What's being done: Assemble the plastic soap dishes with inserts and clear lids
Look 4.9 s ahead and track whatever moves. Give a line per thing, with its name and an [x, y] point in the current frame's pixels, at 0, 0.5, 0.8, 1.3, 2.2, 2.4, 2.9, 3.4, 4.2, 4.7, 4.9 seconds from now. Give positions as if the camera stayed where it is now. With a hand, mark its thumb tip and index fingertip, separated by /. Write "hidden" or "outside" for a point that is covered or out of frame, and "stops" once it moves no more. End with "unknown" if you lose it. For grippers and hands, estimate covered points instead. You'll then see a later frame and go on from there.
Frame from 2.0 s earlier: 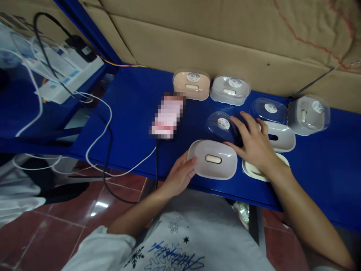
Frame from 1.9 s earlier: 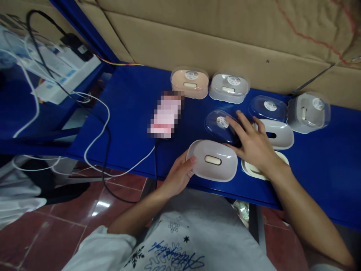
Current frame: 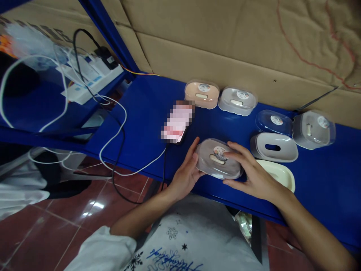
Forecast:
grey soap dish with slotted insert: [219, 160] [220, 140] [220, 127] stops
clear lid with sticker: [219, 156] [220, 137] [221, 123] stops
cream soap dish base: [275, 177] [275, 177] [275, 177] [268, 174] [239, 178] [238, 177] [217, 176] [235, 172] [236, 174] hidden hidden
grey slotted soap dish insert: [274, 148] [274, 148] [274, 148] [274, 148] [272, 145] [268, 152] [238, 174] [235, 172] [235, 175] [235, 172] [234, 171]
clear lid with sticker: [274, 123] [274, 123] [274, 123] [274, 123] [274, 123] [274, 123] [274, 123] [274, 123] [263, 140] [236, 168] [235, 167]
left hand: [197, 151]/[198, 138] [211, 181]/[201, 152] [214, 182]/[213, 156] [219, 188]/[225, 167] [215, 163]/[226, 157] [215, 162]/[225, 155] [213, 161]/[225, 155] [220, 169]/[223, 155] [217, 167]/[226, 156] [212, 159]/[228, 158] [210, 159]/[224, 157]
right hand: [225, 181]/[222, 154] [230, 155]/[227, 135] [228, 142]/[226, 120] [260, 193]/[261, 168] [262, 158]/[263, 136] [258, 164]/[259, 140] [231, 196]/[226, 165] [256, 162]/[254, 132] [259, 152]/[267, 126] [236, 192]/[232, 158] [235, 190]/[231, 157]

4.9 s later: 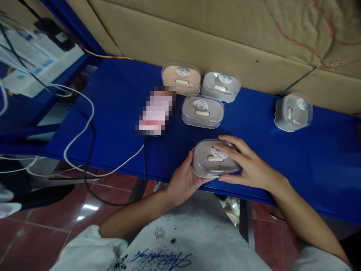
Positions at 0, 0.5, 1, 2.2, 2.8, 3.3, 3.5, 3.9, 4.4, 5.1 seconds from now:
grey soap dish with slotted insert: [202, 113] [202, 113] [202, 113] [202, 113] [202, 113] [202, 113] [202, 113] [202, 113] [195, 112] [250, 117]
clear lid with sticker: [202, 109] [202, 109] [202, 109] [202, 109] [202, 109] [202, 109] [202, 109] [202, 109] [194, 108] [251, 114]
grey slotted soap dish insert: [216, 160] [219, 159] [243, 128] [243, 127] [243, 127] [243, 127] [243, 127] [263, 100] [259, 95] [259, 95]
clear lid with sticker: [217, 156] [219, 156] [244, 124] [245, 123] [245, 123] [245, 123] [245, 123] [265, 96] [262, 89] [262, 89]
grey slotted soap dish insert: [292, 114] [292, 114] [292, 114] [326, 100] [214, 183] [213, 186] [213, 186] [212, 187] [200, 182] [190, 169]
clear lid with sticker: [297, 109] [297, 109] [297, 109] [334, 96] [214, 180] [214, 185] [213, 186] [213, 187] [202, 182] [191, 167]
left hand: [194, 150]/[209, 147] [194, 149]/[212, 147] [198, 155]/[210, 145] [203, 162]/[213, 152] [194, 164]/[202, 143] [198, 169]/[204, 143] [198, 169]/[203, 144] [201, 170]/[205, 146] [190, 165]/[194, 143] [179, 153]/[185, 139]
right hand: [220, 179]/[214, 145] [222, 179]/[217, 145] [238, 144]/[247, 114] [333, 106]/[319, 99] [253, 183]/[223, 152] [229, 149]/[226, 127] [227, 148]/[224, 126] [244, 126]/[255, 105] [195, 123]/[193, 100] [257, 129]/[252, 110]

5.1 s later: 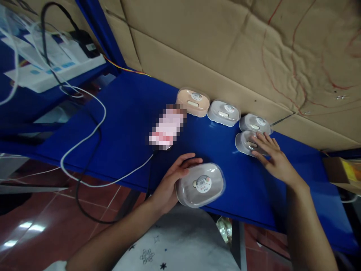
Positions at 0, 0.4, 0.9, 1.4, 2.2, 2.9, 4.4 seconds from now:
grey soap dish with slotted insert: [249, 144] [260, 147] [260, 147] [266, 156] [193, 105] stops
clear lid with sticker: [250, 141] [261, 143] [261, 143] [267, 153] [193, 100] stops
clear lid with sticker: [202, 184] [203, 186] [203, 187] [204, 187] [205, 190] [207, 182] [218, 140]
peach slotted soap dish insert: [193, 103] [193, 103] [207, 124] [220, 137] [220, 137] [231, 136] [248, 149]
clear lid with sticker: [194, 99] [194, 99] [209, 121] [222, 134] [222, 134] [234, 133] [251, 147]
left hand: [190, 169]/[194, 156] [191, 171]/[195, 159] [193, 170]/[197, 159] [193, 169]/[197, 160] [195, 170]/[199, 162] [196, 164]/[195, 159] [200, 198]/[199, 167]
right hand: [254, 154]/[251, 138] [202, 118]/[196, 103] [213, 138]/[209, 129] [259, 167]/[265, 151] [253, 138]/[253, 123] [228, 162]/[228, 142] [217, 154]/[221, 133]

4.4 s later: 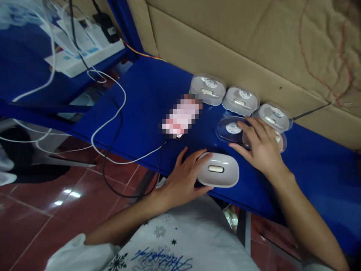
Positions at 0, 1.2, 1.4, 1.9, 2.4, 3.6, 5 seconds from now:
grey slotted soap dish insert: [217, 169] [222, 163] [224, 147] [220, 144] stops
clear lid with sticker: [233, 129] [227, 122] stops
cream soap dish base: [216, 169] [201, 169] [213, 170] [212, 174] stops
peach slotted soap dish insert: [265, 139] [265, 139] [265, 139] [265, 139] [265, 139] [258, 160] [264, 170]
clear lid with sticker: [270, 137] [270, 137] [270, 137] [272, 138] [273, 150] [261, 138] [261, 138]
left hand: [211, 185]/[211, 155] [208, 175]/[208, 157] [204, 173]/[209, 157] [197, 175]/[212, 175] [202, 179]/[214, 178] stops
right hand: [231, 144]/[237, 122] [219, 188]/[211, 168] [236, 168]/[222, 157] [262, 150]/[269, 130] [267, 161]/[270, 137] [253, 164]/[246, 160] [257, 187]/[262, 154]

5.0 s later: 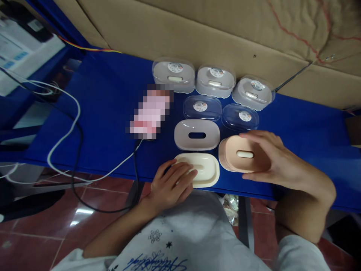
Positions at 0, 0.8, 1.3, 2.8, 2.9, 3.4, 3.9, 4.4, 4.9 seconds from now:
grey slotted soap dish insert: [197, 135] [197, 135] [197, 135] [197, 135] [190, 134] [189, 154] [182, 165] [188, 155] [188, 154]
cream soap dish base: [197, 170] [197, 170] [197, 170] [174, 176] [172, 177] [176, 177] [181, 166] [188, 156] [187, 155]
peach slotted soap dish insert: [244, 154] [249, 127] [248, 133] [253, 145] stops
cream soap dish base: [244, 154] [237, 191] stops
left hand: [188, 177]/[196, 173] [188, 178]/[196, 174] [189, 178]/[196, 174] [180, 194]/[154, 162] [177, 194]/[153, 162] [179, 188]/[156, 153] [162, 171]/[167, 150] [168, 159]/[173, 141] [168, 157]/[177, 148]
right hand: [245, 171]/[243, 136] [244, 144]/[245, 121] [235, 156]/[226, 138] [210, 170]/[199, 152] [205, 160]/[193, 142] [206, 177]/[194, 168] [203, 186]/[183, 176] [211, 130]/[201, 114] [199, 130]/[197, 99]

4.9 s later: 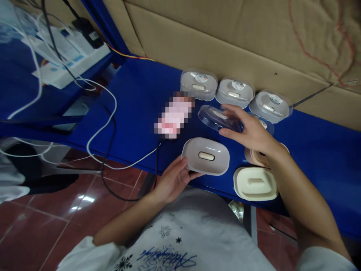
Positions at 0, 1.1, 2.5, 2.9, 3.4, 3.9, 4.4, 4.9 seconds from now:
grey slotted soap dish insert: [206, 157] [210, 137] [218, 122] stops
clear lid with sticker: [219, 119] [211, 135] [218, 118] stops
peach slotted soap dish insert: [264, 154] [264, 154] [264, 154] [263, 157] [222, 165] [224, 165] [226, 167] [223, 165]
clear lid with sticker: [261, 125] [261, 125] [261, 125] [261, 125] [261, 125] [250, 140] [235, 161] [227, 164]
cream soap dish base: [256, 184] [256, 184] [225, 176] [222, 167] [223, 166] [224, 164] [226, 167] [222, 164]
left hand: [188, 156]/[195, 149] [184, 152]/[196, 144] [215, 170]/[226, 168] [209, 156]/[219, 153] [212, 162]/[225, 157] [212, 160]/[221, 151] [210, 157]/[225, 155] [207, 156]/[222, 154]
right hand: [218, 136]/[219, 108] [211, 153]/[210, 121] [233, 197]/[239, 176] [253, 171]/[256, 156] [223, 182]/[220, 163] [245, 154]/[252, 128] [232, 183]/[237, 145] [219, 185]/[225, 152]

